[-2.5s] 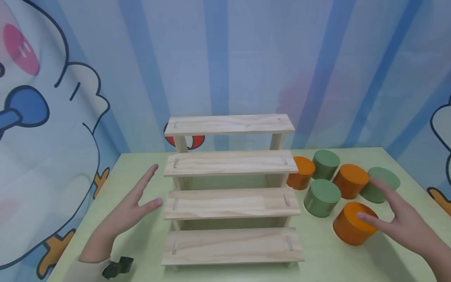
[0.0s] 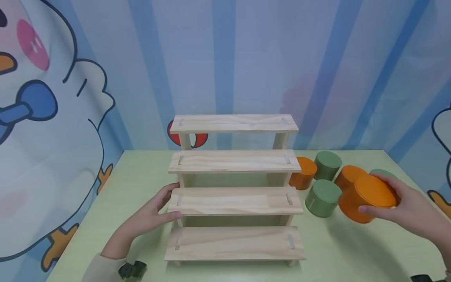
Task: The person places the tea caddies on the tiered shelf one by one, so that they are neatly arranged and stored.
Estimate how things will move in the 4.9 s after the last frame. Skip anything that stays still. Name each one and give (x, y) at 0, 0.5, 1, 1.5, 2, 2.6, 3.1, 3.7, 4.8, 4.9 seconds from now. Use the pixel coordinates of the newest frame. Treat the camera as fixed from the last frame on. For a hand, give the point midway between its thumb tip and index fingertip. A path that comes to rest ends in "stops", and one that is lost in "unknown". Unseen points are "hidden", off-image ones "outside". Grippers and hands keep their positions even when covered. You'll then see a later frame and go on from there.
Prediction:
orange tea caddy: (366, 198) (345, 166) (306, 154) (272, 149) (236, 152) (215, 150) (208, 151) stops
right hand: (353, 186) (333, 156) (298, 144) (264, 140) (230, 144) (210, 142) (204, 142) (203, 139) (219, 132) (229, 133)

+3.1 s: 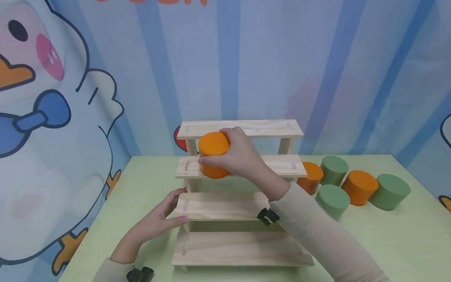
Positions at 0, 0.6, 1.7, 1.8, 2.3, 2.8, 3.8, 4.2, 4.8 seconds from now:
right hand: (210, 146) (209, 144) (225, 137) (234, 137) (290, 144) (333, 159) (333, 183) (329, 186) (324, 189)

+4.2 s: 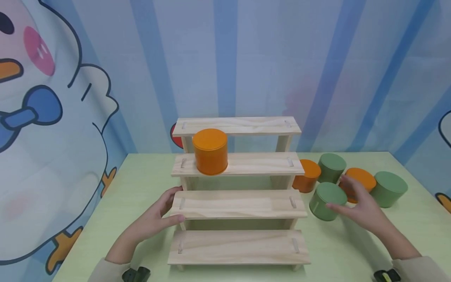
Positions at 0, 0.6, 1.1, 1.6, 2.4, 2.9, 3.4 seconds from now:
green tea caddy: (328, 201) (327, 202) (326, 202) (329, 199) (338, 174) (324, 160) (290, 155)
right hand: (326, 184) (322, 187) (321, 188) (327, 182) (336, 155) (325, 141) (296, 138)

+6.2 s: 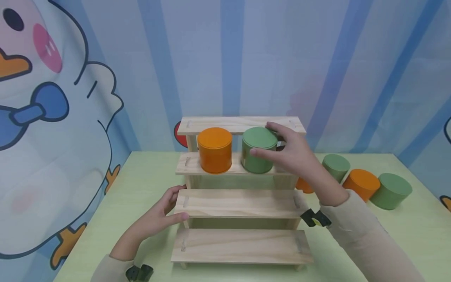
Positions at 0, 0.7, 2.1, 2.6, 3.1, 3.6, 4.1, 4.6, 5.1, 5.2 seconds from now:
orange tea caddy: (303, 186) (303, 186) (303, 186) (303, 186) (308, 177) (308, 177) (309, 177) (318, 173) (327, 176) (328, 178)
right hand: (256, 137) (303, 130) (308, 155) (307, 158) (304, 162) (304, 163) (305, 163) (316, 157) (326, 158) (328, 158)

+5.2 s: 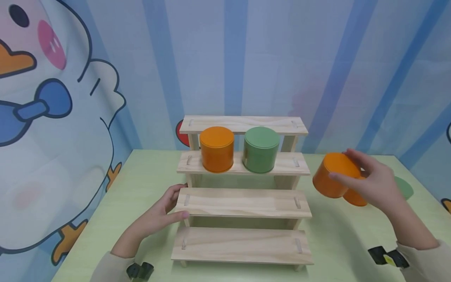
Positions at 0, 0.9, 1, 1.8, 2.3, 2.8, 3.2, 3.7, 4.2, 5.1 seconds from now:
orange tea caddy: (335, 175) (307, 189) (300, 190) (249, 194) (229, 195) (223, 195) stops
right hand: (330, 159) (300, 175) (293, 177) (244, 182) (225, 182) (219, 180) (217, 178) (216, 177) (225, 177) (306, 175)

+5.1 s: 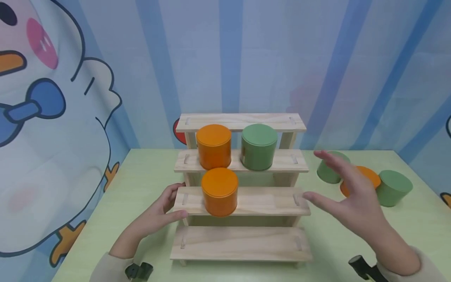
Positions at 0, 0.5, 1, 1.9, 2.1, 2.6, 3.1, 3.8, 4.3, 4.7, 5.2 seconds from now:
orange tea caddy: (366, 179) (366, 179) (366, 179) (366, 179) (366, 179) (366, 179) (358, 183) (359, 184) (364, 181) (361, 175) (348, 176)
right hand: (304, 172) (347, 156) (364, 158) (363, 173) (362, 173) (360, 172) (355, 171) (356, 171) (362, 166) (359, 160) (347, 159)

